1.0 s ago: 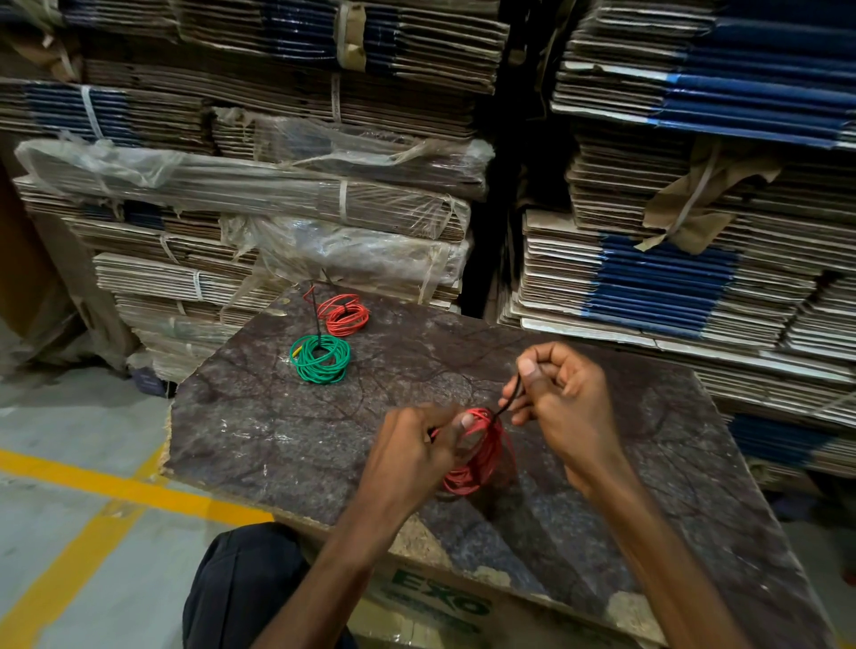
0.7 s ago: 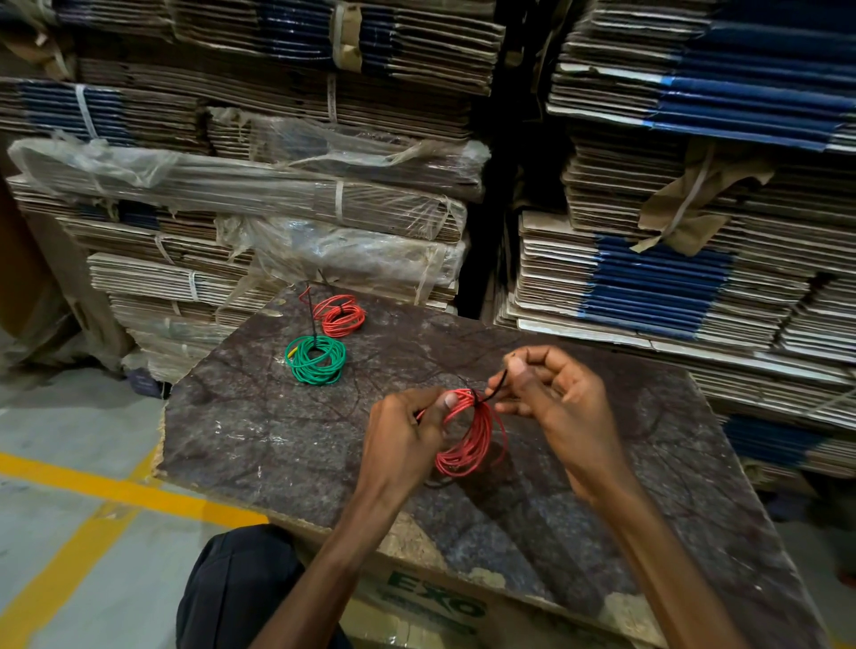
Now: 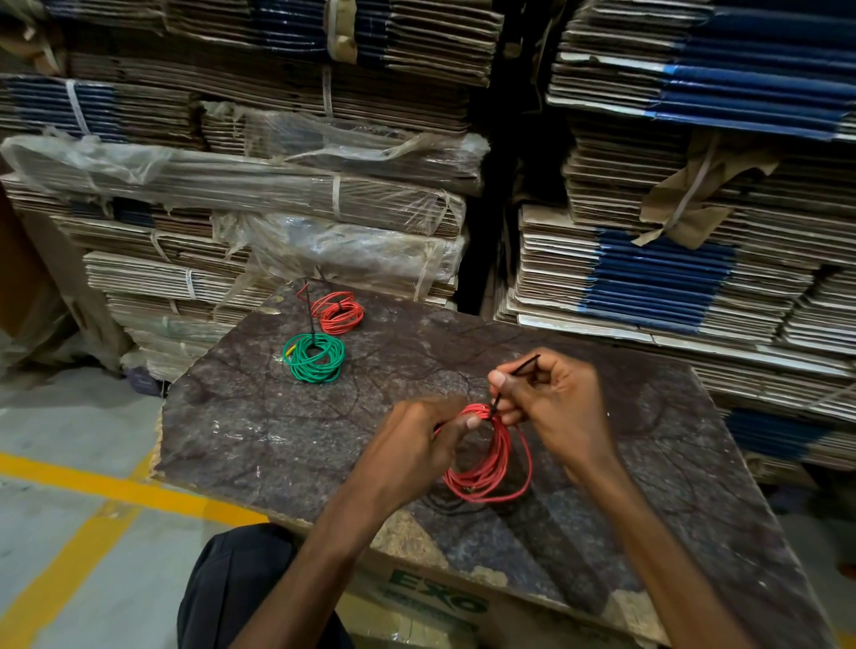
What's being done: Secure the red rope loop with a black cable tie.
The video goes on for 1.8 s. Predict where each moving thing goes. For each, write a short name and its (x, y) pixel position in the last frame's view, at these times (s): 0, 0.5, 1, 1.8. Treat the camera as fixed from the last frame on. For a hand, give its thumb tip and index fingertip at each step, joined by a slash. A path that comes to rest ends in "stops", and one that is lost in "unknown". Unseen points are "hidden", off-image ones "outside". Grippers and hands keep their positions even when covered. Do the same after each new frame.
red rope coil: (487, 456) (472, 447) (443, 416) (399, 379)
black cable tie: (504, 384) (492, 386) (432, 366) (377, 347)
left hand: (480, 417)/(467, 437) (456, 412)/(444, 422) (416, 385)/(414, 417) (393, 400)/(366, 380)
right hand: (495, 375)/(500, 377) (489, 366)/(495, 378) (448, 387)/(453, 367) (397, 394)/(412, 352)

